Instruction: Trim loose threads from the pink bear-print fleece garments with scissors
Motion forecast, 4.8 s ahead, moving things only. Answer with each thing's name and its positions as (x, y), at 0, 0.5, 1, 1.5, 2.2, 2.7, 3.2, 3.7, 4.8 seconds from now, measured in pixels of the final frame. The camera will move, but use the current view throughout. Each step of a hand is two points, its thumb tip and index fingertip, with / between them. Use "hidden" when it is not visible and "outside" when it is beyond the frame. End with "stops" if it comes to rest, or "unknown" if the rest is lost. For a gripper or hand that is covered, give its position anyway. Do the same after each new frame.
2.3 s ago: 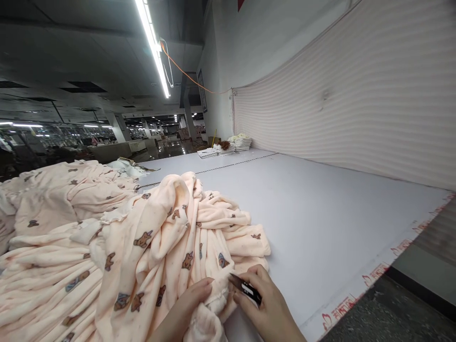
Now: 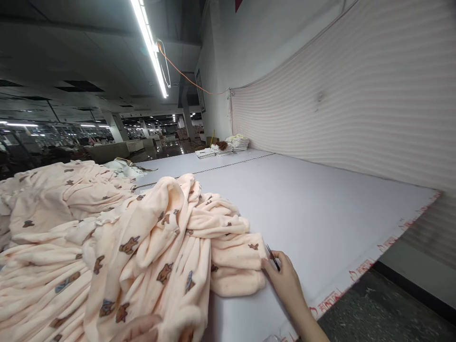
black thread snips: (272, 257) (275, 324) (277, 339) (250, 307) (247, 321) (268, 310) (258, 317) (264, 316) (243, 324)
bunch of pink bear-print fleece garments: (135, 263) (141, 271) (135, 276) (134, 278) (130, 281) stops
right hand: (264, 260)/(267, 259) (262, 323)/(256, 297) (261, 331)/(267, 310) (250, 308)/(247, 308) (242, 324)/(236, 305) (254, 301)/(254, 315) (246, 315)/(249, 320) (245, 316)/(250, 316) (239, 328)/(231, 312)

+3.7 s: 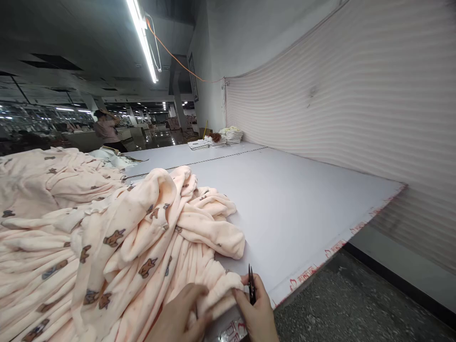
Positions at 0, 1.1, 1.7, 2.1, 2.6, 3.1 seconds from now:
black thread snips: (252, 285) (233, 291) (235, 296) (251, 278) (250, 258) (246, 277)
left hand: (207, 313)/(210, 291) (207, 289)/(209, 281) (199, 291)/(200, 289) (197, 289)/(194, 287) (225, 296)/(222, 270) (222, 287)/(226, 285)
right hand: (235, 286)/(239, 286) (230, 294)/(223, 283) (239, 299)/(231, 299) (244, 277)/(238, 264) (244, 258)/(237, 256) (245, 279)/(237, 268)

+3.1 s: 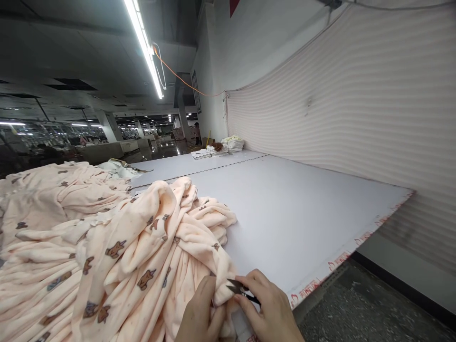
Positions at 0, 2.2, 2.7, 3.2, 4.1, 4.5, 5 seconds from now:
black thread snips: (243, 291) (247, 265) (242, 241) (239, 224) (256, 269) (267, 272) (254, 285)
bunch of pink bear-print fleece garments: (130, 264) hidden hidden (152, 229) (151, 241) (144, 248) (142, 250)
right hand: (242, 293)/(234, 282) (241, 263)/(239, 270) unknown

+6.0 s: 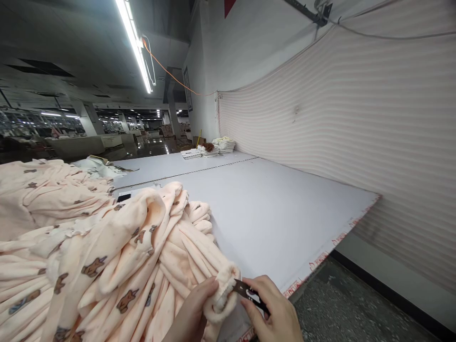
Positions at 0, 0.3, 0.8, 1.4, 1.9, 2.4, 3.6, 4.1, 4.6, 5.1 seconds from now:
black thread snips: (249, 294) (242, 293) (241, 292) (244, 301) (225, 297) (256, 264) (201, 200) (230, 196) (200, 189) (186, 203)
bunch of pink bear-print fleece garments: (126, 268) (124, 271) (122, 274) (97, 300) outside outside (134, 243) (174, 221) (175, 210) (170, 213)
left hand: (220, 280)/(232, 282) (218, 280)/(232, 279) (209, 299)/(213, 290) (209, 311)/(205, 306) outside (25, 290)/(59, 279) (199, 229)/(195, 219) (221, 221)/(213, 212) (179, 215)/(182, 213) (169, 213)/(168, 215)
right hand: (245, 299)/(240, 283) (241, 296)/(235, 280) (241, 297)/(236, 294) (225, 315)/(224, 293) (222, 303)/(219, 287) (244, 281)/(242, 265) (194, 198)/(195, 199) (223, 195)/(220, 198) (199, 186)/(193, 189) (192, 202)/(184, 200)

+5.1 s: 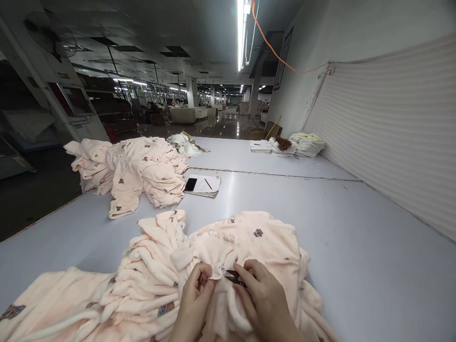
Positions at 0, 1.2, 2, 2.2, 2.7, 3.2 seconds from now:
black thread snips: (235, 277) (236, 272) (239, 270) (239, 271) (242, 261) (296, 282)
bunch of pink bear-print fleece garments: (212, 280) (214, 274) (215, 272) (216, 270) (216, 271) (224, 272)
left hand: (212, 275)/(210, 278) (216, 276)/(211, 281) (227, 274)/(226, 265) (227, 271)/(228, 268) (227, 272)/(228, 269) (257, 314)/(264, 294)
right hand: (243, 283)/(233, 269) (233, 274)/(225, 274) (233, 274)/(227, 270) (236, 273)/(230, 268) (237, 265)/(231, 264) (288, 278)/(288, 284)

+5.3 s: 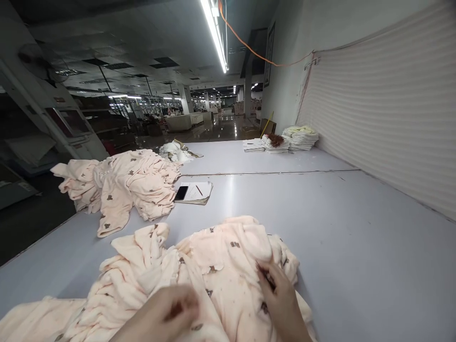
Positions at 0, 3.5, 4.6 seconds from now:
black thread snips: (267, 276) (303, 296) (277, 314)
bunch of pink bear-print fleece garments: (196, 285) (203, 270) (200, 297)
right hand: (261, 271)/(256, 267) (288, 277)/(282, 278) (263, 314)/(268, 318)

